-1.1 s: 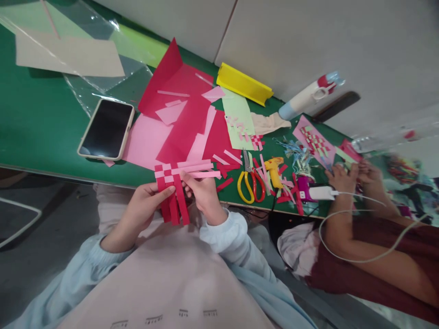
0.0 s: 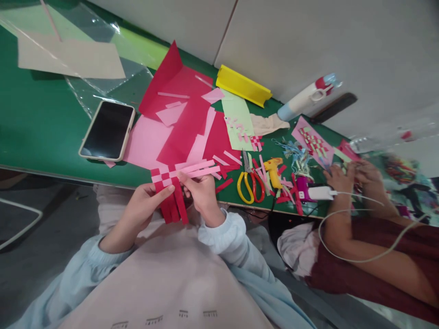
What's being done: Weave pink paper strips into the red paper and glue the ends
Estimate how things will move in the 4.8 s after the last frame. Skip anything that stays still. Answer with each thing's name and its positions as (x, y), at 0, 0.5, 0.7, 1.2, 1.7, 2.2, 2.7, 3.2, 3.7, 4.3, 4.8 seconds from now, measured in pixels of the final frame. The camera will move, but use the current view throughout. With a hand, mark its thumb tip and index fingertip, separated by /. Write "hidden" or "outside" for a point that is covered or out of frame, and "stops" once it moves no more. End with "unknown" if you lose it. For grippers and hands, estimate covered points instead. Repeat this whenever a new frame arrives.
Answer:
red and pink woven paper piece: (171, 179) (171, 178) (173, 177) (187, 199) (189, 213) (188, 193) (181, 184) (174, 176) (173, 176) (174, 181) (165, 176)
left hand: (176, 186)/(177, 190) (174, 187)/(174, 190) (174, 187)/(173, 183) (160, 203)/(163, 200) (159, 200)/(149, 194) (151, 179)/(160, 180) (179, 180)/(173, 191) (172, 174)/(163, 187) (171, 175)/(166, 181) (171, 181)/(164, 191) (156, 172)/(150, 181)
right hand: (178, 171)/(183, 183) (177, 174)/(180, 177) (179, 174)/(181, 173) (226, 202)/(190, 201) (207, 222)/(189, 224) (201, 207)/(183, 210) (186, 192)/(175, 195) (177, 195)/(186, 194) (175, 191)/(183, 191) (174, 193)/(177, 195) (197, 184)/(196, 181)

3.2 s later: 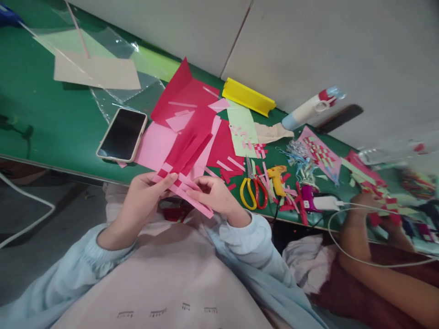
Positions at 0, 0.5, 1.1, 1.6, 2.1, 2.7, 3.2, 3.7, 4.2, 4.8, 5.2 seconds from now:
red and pink woven paper piece: (180, 177) (179, 177) (180, 182) (172, 177) (171, 175) (169, 175) (167, 176) (175, 183) (181, 200) (178, 193) (180, 184)
left hand: (179, 174)/(170, 186) (178, 175)/(173, 182) (177, 181)/(170, 191) (164, 172)/(158, 181) (162, 171)/(157, 175) (165, 174)/(161, 176) (164, 178)/(161, 178) (174, 188)/(173, 192) (175, 203)/(182, 205) (168, 203)/(182, 190) (162, 199)/(180, 181)
right hand: (183, 194)/(190, 195) (181, 191)/(187, 192) (179, 193)/(182, 196) (201, 185)/(200, 183) (195, 195)/(201, 199) (199, 194)/(202, 201) (197, 196)/(201, 203) (200, 186)/(206, 189) (180, 192)/(177, 192) (183, 193)/(178, 197) (189, 191)/(182, 180)

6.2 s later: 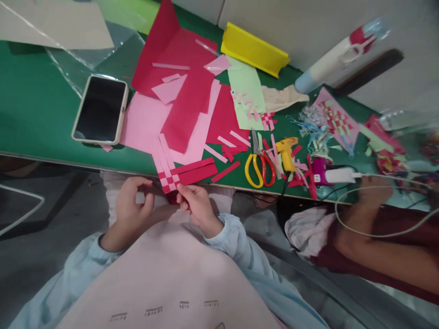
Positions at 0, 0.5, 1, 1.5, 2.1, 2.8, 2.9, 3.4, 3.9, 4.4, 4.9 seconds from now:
red and pink woven paper piece: (175, 174) (171, 175) (173, 176) (173, 176) (173, 176) (173, 178) (173, 178) (167, 178) (165, 179) (166, 179) (168, 180)
left hand: (150, 189)/(152, 183) (172, 185)/(168, 189) (177, 192)/(173, 193) (178, 193)/(174, 193) (169, 182)/(167, 192) (173, 193)/(166, 199) (173, 194)/(168, 197) (173, 193)/(172, 195) (173, 195)/(172, 199) stops
right hand: (178, 182)/(182, 198) (174, 189)/(174, 194) (176, 191)/(176, 194) (177, 190)/(176, 193) (179, 184)/(180, 196) (178, 185)/(179, 196) (182, 183)/(181, 198) (180, 184)/(180, 202) (173, 177)/(170, 177) (171, 178)/(176, 181) (173, 179)/(180, 184)

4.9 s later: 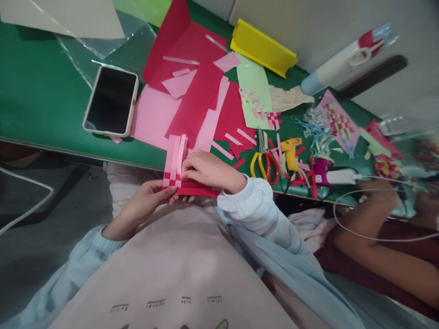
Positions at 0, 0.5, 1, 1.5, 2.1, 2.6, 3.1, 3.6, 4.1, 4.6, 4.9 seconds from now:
red and pink woven paper piece: (176, 175) (176, 175) (176, 172) (177, 171) (176, 170) (186, 151) (196, 136) stops
left hand: (180, 188)/(178, 194) (175, 182)/(176, 191) (176, 182)/(174, 192) (175, 182)/(175, 191) (174, 177)/(174, 186) (185, 156)/(180, 168) (175, 137)/(171, 138) (187, 160)/(190, 147) (186, 157)/(192, 145) (172, 145)/(185, 133) (177, 140)/(188, 133)
right hand: (181, 173)/(187, 179) (182, 174)/(186, 179) (183, 170)/(190, 175) (184, 171)/(190, 176) (182, 170)/(188, 175) (193, 160)/(194, 159) (200, 145)/(213, 146) (200, 135)/(206, 144) (200, 135)/(202, 142) stops

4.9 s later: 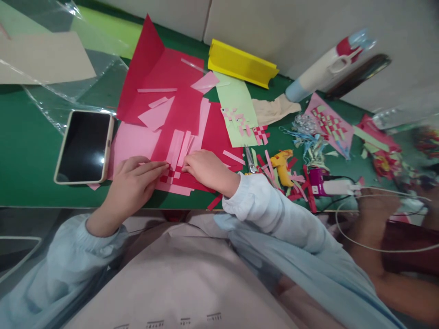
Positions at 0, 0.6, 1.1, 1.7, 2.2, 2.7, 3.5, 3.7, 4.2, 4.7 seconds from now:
left hand: (158, 176)/(170, 166) (163, 178)/(172, 170) (161, 183)/(171, 170) (171, 183)/(175, 174) (171, 182)/(173, 174) (169, 185)/(174, 177) (161, 183)/(171, 173) (152, 179)/(171, 171) (144, 175)/(159, 177) (163, 175)/(167, 170)
right hand: (182, 168)/(188, 171) (184, 173)/(186, 169) (182, 181)/(179, 173) (182, 182)/(179, 173) (182, 182)/(179, 173) (182, 185)/(183, 177) (189, 188)/(183, 183) stops

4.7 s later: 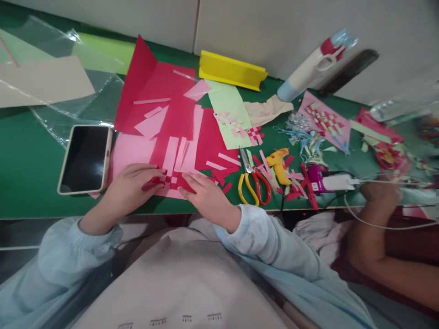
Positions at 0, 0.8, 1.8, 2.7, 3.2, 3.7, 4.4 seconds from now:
left hand: (160, 181)/(164, 175) (166, 189)/(177, 183) (145, 183)/(155, 175) (159, 187)/(166, 169) (137, 186)/(150, 179) (157, 197)/(167, 190) (160, 186)/(172, 180)
right hand: (188, 193)/(180, 189) (187, 194)/(180, 189) (176, 191)/(178, 185) (176, 182)/(179, 186) (170, 195)/(175, 183) (176, 190)/(174, 181) (187, 189)/(178, 181)

